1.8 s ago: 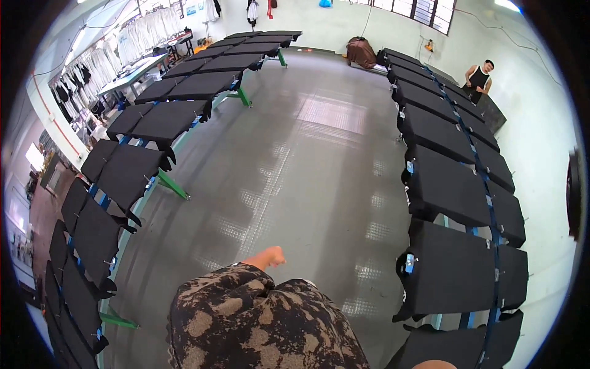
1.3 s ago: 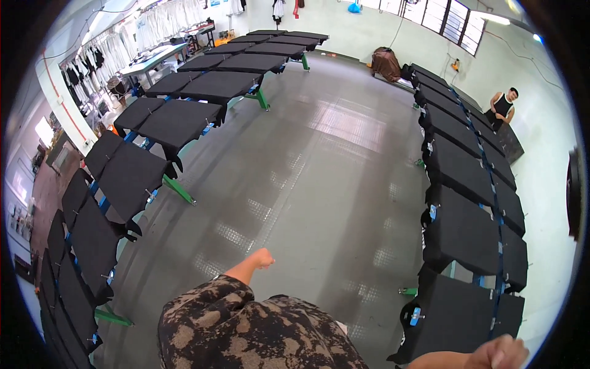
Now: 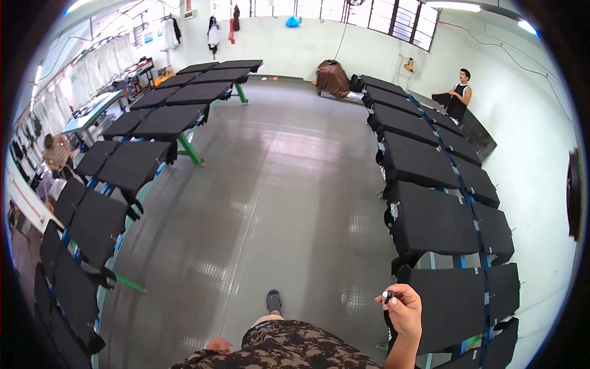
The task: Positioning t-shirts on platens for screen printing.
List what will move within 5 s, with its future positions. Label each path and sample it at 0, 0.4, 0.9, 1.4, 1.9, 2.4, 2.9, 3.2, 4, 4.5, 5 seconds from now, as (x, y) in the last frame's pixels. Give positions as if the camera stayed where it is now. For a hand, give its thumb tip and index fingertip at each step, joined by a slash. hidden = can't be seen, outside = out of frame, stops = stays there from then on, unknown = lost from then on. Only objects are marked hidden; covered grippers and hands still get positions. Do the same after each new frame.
small black and white earbud: (388, 296) (361, 240) (358, 178) (345, 136) (361, 121) (368, 172) (301, 291) (261, 310) (275, 335) (231, 270) (226, 221)
left hand: (232, 343)/(231, 345) (235, 253)/(235, 256) (245, 230)/(244, 232) (239, 264)/(238, 264) (258, 178)/(255, 178) (316, 184)/(315, 184) (359, 228)/(357, 230) (349, 265)/(347, 264) (398, 328)/(397, 327) (393, 335)/(388, 331) (401, 333)/(398, 338)
right hand: (391, 298)/(391, 289) (364, 244)/(362, 236) (361, 180)/(359, 174) (349, 138)/(346, 134) (362, 122)/(362, 120) (364, 173)/(371, 173) (294, 288)/(303, 296) (256, 306)/(260, 315) (272, 330)/(275, 341) (230, 265)/(226, 274) (226, 217)/(220, 224)

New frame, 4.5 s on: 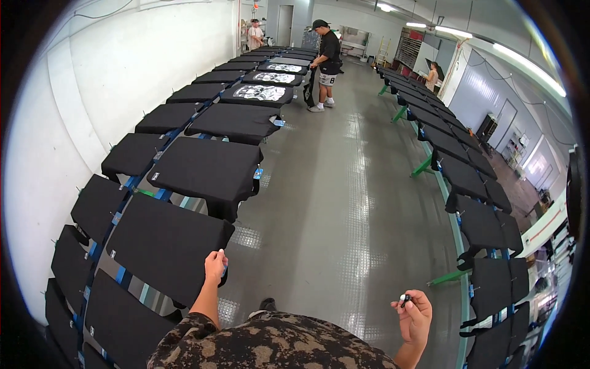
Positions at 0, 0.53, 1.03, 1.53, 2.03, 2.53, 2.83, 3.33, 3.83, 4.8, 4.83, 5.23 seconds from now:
small black and white earbud: (406, 298) (411, 342) (404, 346) (402, 343) (399, 341) stops
left hand: (222, 250)/(225, 257) (212, 250)/(214, 246) (211, 253)/(214, 248) (213, 255)/(211, 256) stops
right hand: (407, 301)/(408, 293) (412, 345)/(415, 337) (405, 349)/(409, 341) unknown

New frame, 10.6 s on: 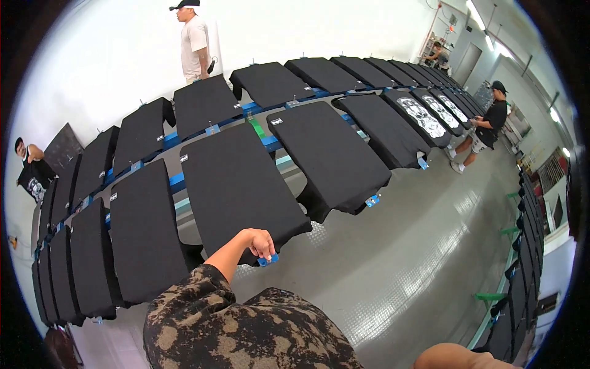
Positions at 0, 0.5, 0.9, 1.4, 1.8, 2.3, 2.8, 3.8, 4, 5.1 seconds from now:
left hand: (270, 259)/(273, 255) (261, 253)/(260, 250) (254, 251)/(247, 243) (265, 250)/(257, 238) (260, 341)/(261, 339) (260, 342)/(260, 342) (292, 334)/(289, 333) (318, 274)/(317, 277) (315, 264)/(314, 267) (319, 289)/(319, 294)

